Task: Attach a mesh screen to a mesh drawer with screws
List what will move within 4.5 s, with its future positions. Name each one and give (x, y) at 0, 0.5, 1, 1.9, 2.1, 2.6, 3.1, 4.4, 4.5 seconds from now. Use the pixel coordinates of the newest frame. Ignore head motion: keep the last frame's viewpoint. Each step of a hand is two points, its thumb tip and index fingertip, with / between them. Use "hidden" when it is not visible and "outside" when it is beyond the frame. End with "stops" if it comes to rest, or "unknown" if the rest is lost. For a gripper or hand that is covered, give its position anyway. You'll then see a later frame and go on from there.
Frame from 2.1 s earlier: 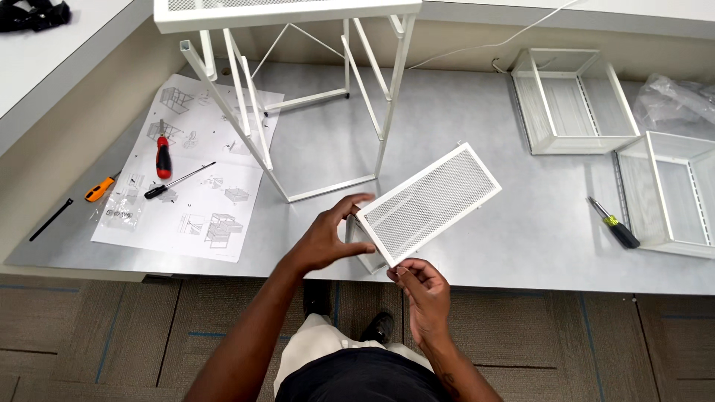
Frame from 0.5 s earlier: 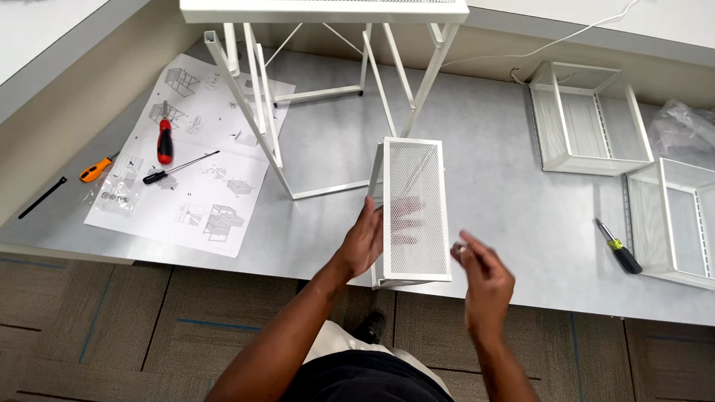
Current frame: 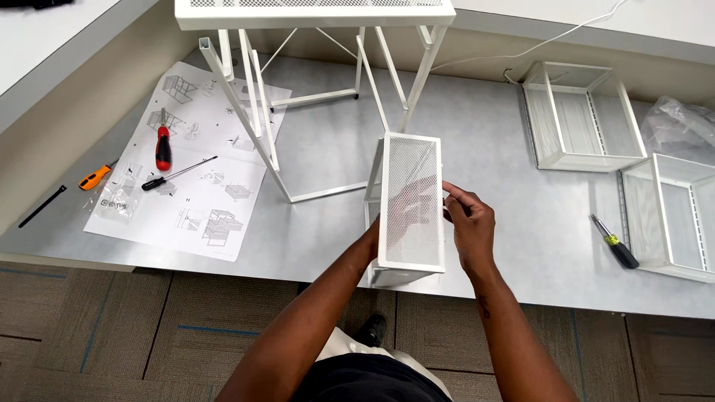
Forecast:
left hand: (397, 181)/(420, 185) (409, 182)/(426, 186) (417, 187)/(430, 190) (402, 287)/(412, 265) (407, 288)/(415, 267) (410, 291)/(419, 270) (413, 290)/(413, 271) (418, 283)/(423, 266) (420, 282)/(426, 264)
right hand: (449, 201)/(445, 183) (453, 184)/(452, 162) (463, 188)/(458, 165) (422, 291)/(425, 281) (415, 287)/(417, 281) (415, 284)/(421, 279) (420, 280)/(459, 243) (421, 280)/(424, 276) (424, 279)/(427, 275)

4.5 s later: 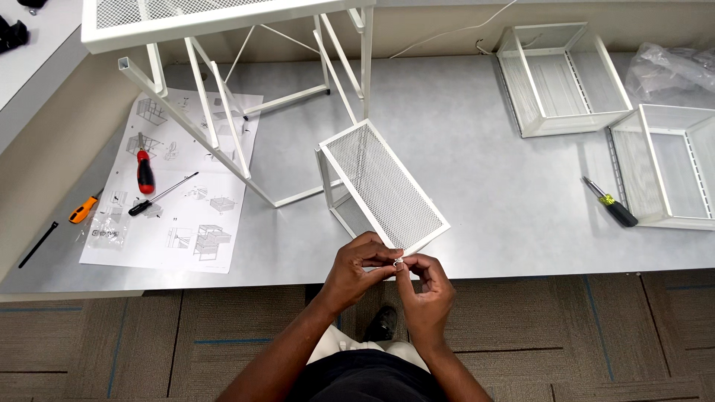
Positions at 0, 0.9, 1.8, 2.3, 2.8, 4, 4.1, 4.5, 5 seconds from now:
white mesh drawer: (381, 192) (379, 190) (372, 190) (370, 187) (371, 185) (358, 187) stops
left hand: (398, 270)/(401, 251) (401, 268)/(402, 249) (406, 266)/(403, 247) (402, 258)/(399, 242) (404, 256)/(392, 217) (400, 255)/(387, 226) (401, 255)/(387, 227) (401, 252)/(389, 227) (396, 251)/(385, 226)
right hand: (401, 266)/(404, 261) (408, 263)/(409, 258) (414, 255)/(414, 251) (404, 260)/(408, 251) (407, 251)/(407, 245) (404, 243)/(416, 202) (404, 242)/(411, 205) (408, 240)/(407, 217) (405, 240)/(404, 221)

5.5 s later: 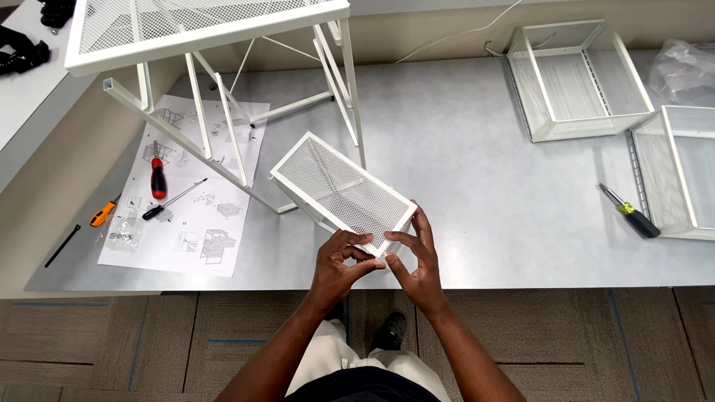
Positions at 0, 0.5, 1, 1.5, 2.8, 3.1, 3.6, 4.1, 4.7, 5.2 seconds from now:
white mesh drawer: (343, 195) (339, 196) (336, 198) (335, 192) (352, 223) (352, 236) (373, 229) (388, 208) (394, 200) (393, 210)
left hand: (381, 264)/(371, 238) (384, 261)/(370, 235) (376, 262)/(360, 237) (370, 260)/(353, 232) (330, 244)/(338, 231) (313, 203)/(325, 195) (310, 162)/(322, 159) (317, 144)/(332, 146) (330, 146)/(343, 152) (327, 181)/(331, 167)
right hand: (386, 255)/(387, 236) (390, 252)/(390, 246) (394, 251)/(394, 244) (401, 227)/(411, 199) (406, 224)/(402, 220) (418, 223)/(412, 216) (460, 188)/(467, 185) (442, 188)/(443, 174) (445, 212)/(460, 149) (451, 234)/(459, 161)

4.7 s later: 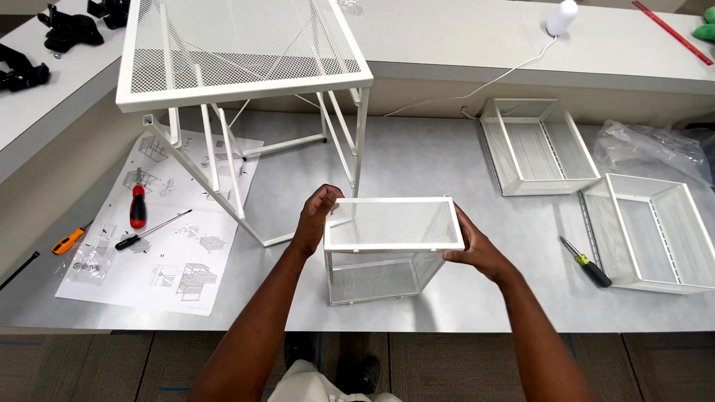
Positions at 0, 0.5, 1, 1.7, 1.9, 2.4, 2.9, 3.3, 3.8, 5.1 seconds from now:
white mesh drawer: (389, 242) (389, 252) (391, 254) (388, 265) (391, 267) (404, 287) (386, 281) (381, 288) (387, 287) (393, 281)
left hand: (332, 188)/(342, 195) (332, 221)/(334, 208) (357, 271)/(343, 225) (385, 228)/(391, 211) (384, 222)/(396, 211) (384, 242)/(388, 232) (356, 214)/(363, 198) (358, 221)/(367, 205) (380, 214)/(375, 197) (375, 213)/(381, 206)
right hand: (437, 256)/(448, 200) (441, 277)/(447, 210) (431, 274)/(440, 208) (449, 219)/(434, 208) (442, 209)/(424, 202) (427, 197)/(413, 215) (421, 191)/(396, 205) (421, 198)/(393, 215) (432, 208)/(415, 221) (438, 262)/(428, 241)

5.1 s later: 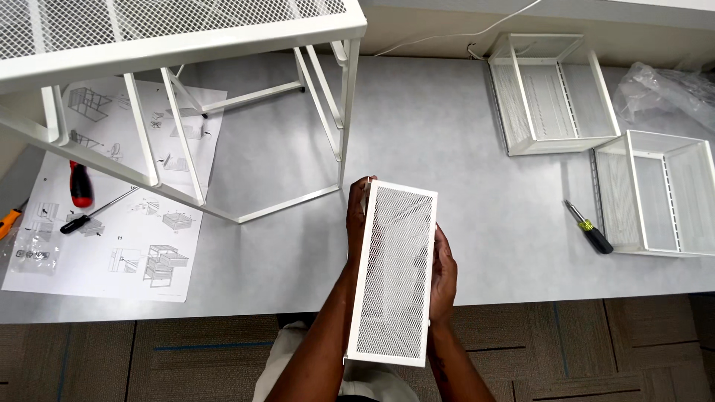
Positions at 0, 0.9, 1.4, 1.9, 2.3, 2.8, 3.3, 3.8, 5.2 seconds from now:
white mesh drawer: (393, 272) (391, 272) (405, 261) (408, 262) (401, 264) (406, 275) (400, 272) (402, 274) (379, 256)
left hand: (372, 194)/(379, 185) (382, 198)/(380, 185) (397, 179)/(408, 165) (353, 336)/(345, 298) (338, 301)/(334, 274) (376, 344)/(324, 263) (358, 340)/(322, 254) (356, 339)/(328, 252) (306, 284)/(322, 198)
right hand: (445, 251)/(433, 223) (448, 255)/(437, 226) (449, 235)/(470, 207) (463, 213)/(481, 192) (471, 215)/(480, 229) (459, 249)/(466, 208) (472, 300)/(454, 195) (477, 303)/(457, 227) (430, 308)/(459, 235)

